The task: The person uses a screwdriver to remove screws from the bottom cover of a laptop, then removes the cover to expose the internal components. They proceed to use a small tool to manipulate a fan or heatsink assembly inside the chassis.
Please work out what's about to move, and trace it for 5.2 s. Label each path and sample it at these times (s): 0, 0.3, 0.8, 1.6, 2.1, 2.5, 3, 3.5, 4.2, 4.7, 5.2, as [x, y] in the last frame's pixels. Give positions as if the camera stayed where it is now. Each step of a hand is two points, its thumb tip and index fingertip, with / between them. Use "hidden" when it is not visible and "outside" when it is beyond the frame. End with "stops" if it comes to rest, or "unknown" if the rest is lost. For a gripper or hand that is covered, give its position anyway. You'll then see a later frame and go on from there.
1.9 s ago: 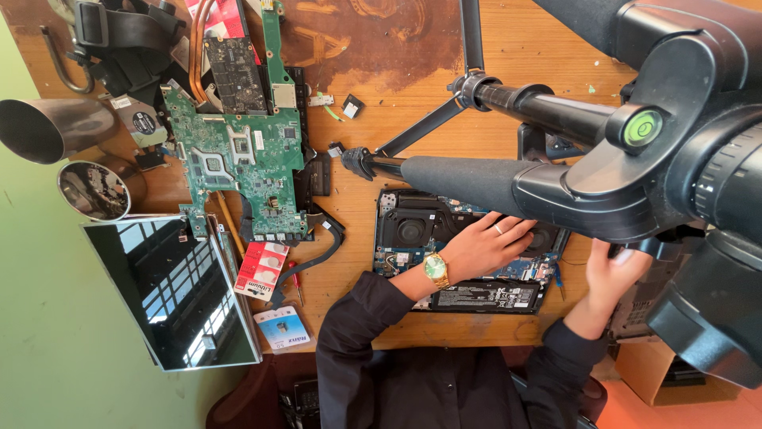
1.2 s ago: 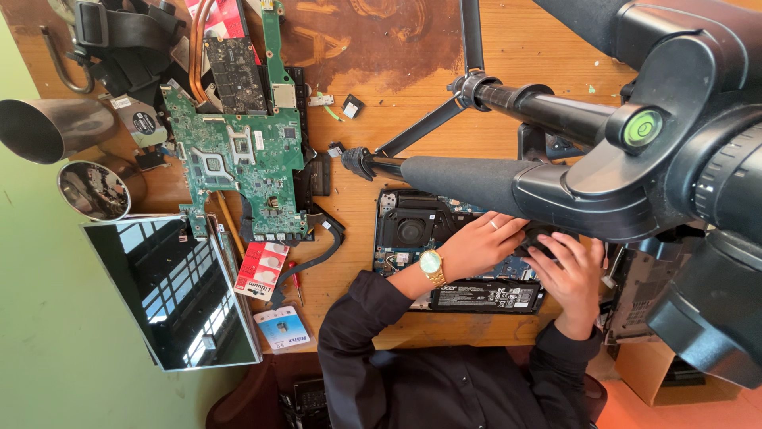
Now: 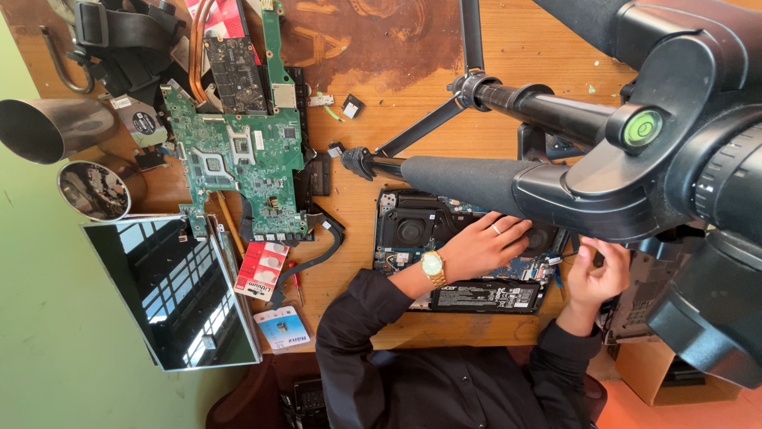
black and silver laptop cooling fan: [538, 240] [538, 240] [538, 241] [538, 242] [544, 253] [538, 254] [541, 251] [542, 253] [542, 255] [540, 248] [538, 246]
left hand: [505, 263]/[523, 239] [509, 256]/[521, 236] [512, 259]/[527, 235] [532, 268]/[531, 237] [521, 262]/[523, 247] [521, 255]/[525, 240] [519, 262]/[537, 235] [517, 262]/[537, 238] [517, 259]/[535, 237] stops
right hand: [586, 244]/[601, 239] [537, 256]/[568, 233] [522, 260]/[541, 242] [547, 250]/[542, 240] [554, 259]/[575, 240] [549, 265]/[567, 241] [546, 268]/[556, 246] [547, 262]/[558, 241] [578, 278]/[576, 238] [532, 279]/[551, 258] [525, 267]/[552, 246]

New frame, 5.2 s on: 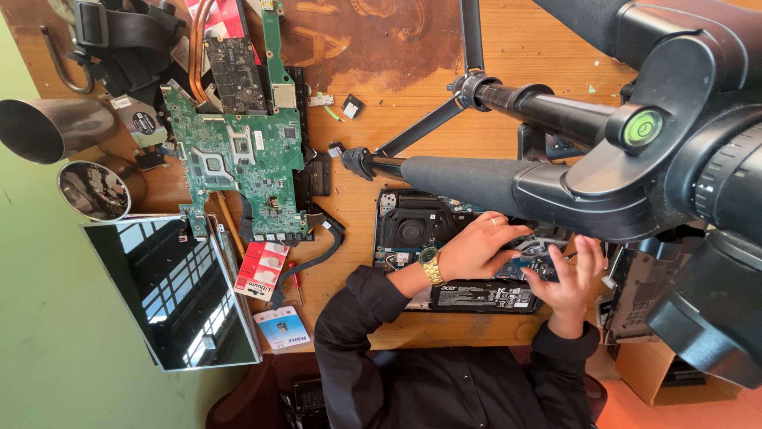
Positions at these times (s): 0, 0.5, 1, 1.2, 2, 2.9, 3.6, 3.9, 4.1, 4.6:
right hand: [525, 268]/[552, 247] [530, 277]/[541, 266] [508, 291]/[517, 281] [504, 290]/[514, 281] [514, 295]/[508, 274] [563, 259]/[571, 250] [524, 264]/[541, 245] [522, 262]/[544, 242] [532, 270]/[549, 252] [526, 287]/[558, 255]

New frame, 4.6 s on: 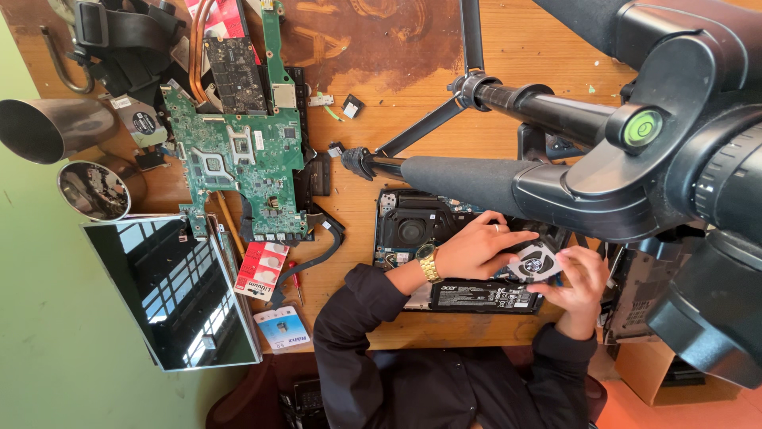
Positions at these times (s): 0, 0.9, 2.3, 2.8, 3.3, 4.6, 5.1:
black and silver laptop cooling fan: [535, 261] [540, 265] [532, 261] [525, 259] [529, 251] [533, 244] [534, 242]
thin metal pry tool: hidden hidden hidden hidden hidden [612, 284] [557, 284]
left hand: [515, 261]/[538, 234] [516, 268]/[508, 262] [517, 263]/[529, 245] [521, 268]/[532, 238] [516, 264]/[530, 226] stops
right hand: [527, 287]/[559, 255] [570, 277]/[555, 264] [550, 262]/[554, 258] [550, 261]/[558, 243] [561, 258]/[566, 241] [615, 281]/[615, 275] [554, 279]/[549, 268]

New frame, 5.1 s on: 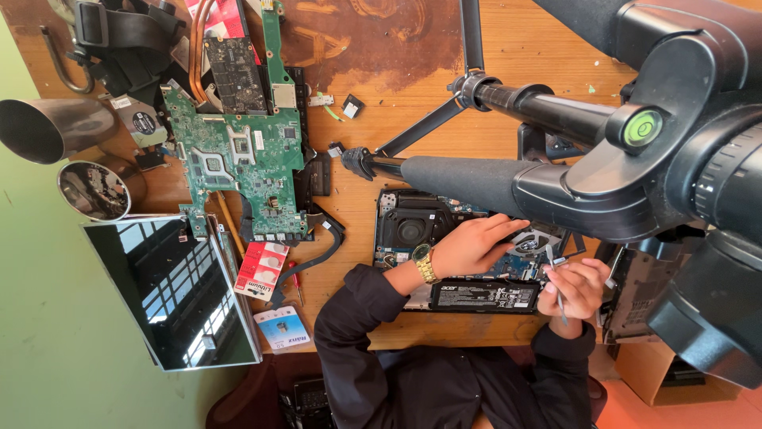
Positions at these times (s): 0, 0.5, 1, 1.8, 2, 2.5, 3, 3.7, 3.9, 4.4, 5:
right hand: [554, 278]/[548, 268] [550, 280]/[542, 269] [549, 276]/[545, 265] [536, 300]/[546, 269] [535, 302]/[543, 272] [548, 279]/[551, 267] [548, 285]/[553, 266] [552, 290]/[553, 270] [550, 287]/[549, 267] [553, 293]/[551, 270] [557, 288]/[562, 268]

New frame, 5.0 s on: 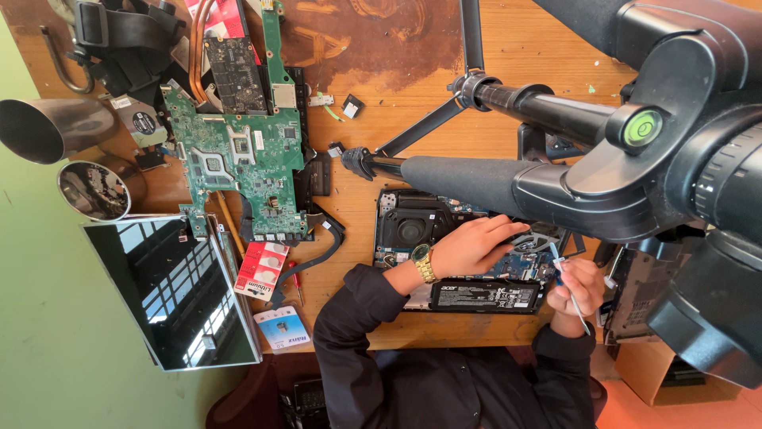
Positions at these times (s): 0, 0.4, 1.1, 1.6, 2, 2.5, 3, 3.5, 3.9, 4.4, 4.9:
right hand: [558, 288]/[562, 269] [555, 286]/[565, 274] [547, 295]/[552, 278] [549, 298]/[551, 278] [548, 294]/[553, 277] [546, 292]/[552, 276] [542, 280]/[549, 267] [553, 291]/[555, 273] stops

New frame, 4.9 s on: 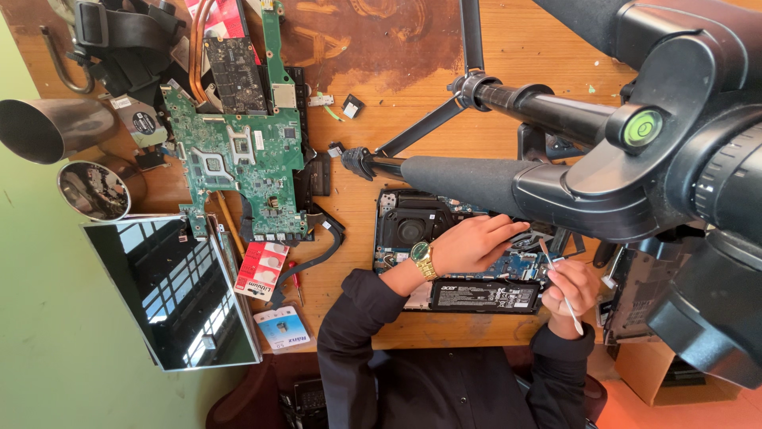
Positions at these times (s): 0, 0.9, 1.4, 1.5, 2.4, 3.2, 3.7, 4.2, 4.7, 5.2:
black and silver laptop cooling fan: [531, 240] [531, 239] [531, 239] [531, 239] [531, 239] [531, 240] [531, 241] [531, 240] [535, 242] [534, 265]
thin metal pry tool: [561, 287] [563, 288] [564, 292] [563, 288] [562, 292] [562, 292] [561, 292] [539, 288] [569, 298] [579, 277]
left hand: [508, 248]/[529, 224] [508, 249]/[528, 224] [508, 249]/[527, 224] [508, 249]/[528, 224] [507, 249]/[527, 225] [507, 250]/[527, 226] [508, 250]/[528, 225] [508, 249]/[528, 225] [508, 251]/[529, 235] [514, 274]/[506, 277]
right hand: [551, 289]/[552, 269] [552, 287]/[553, 267] [552, 290]/[550, 269] [551, 288]/[552, 268] [553, 289]/[553, 271] [552, 290]/[551, 269] [550, 291]/[550, 269] [527, 289]/[528, 271] [559, 299]/[563, 284] [554, 281]/[570, 271]

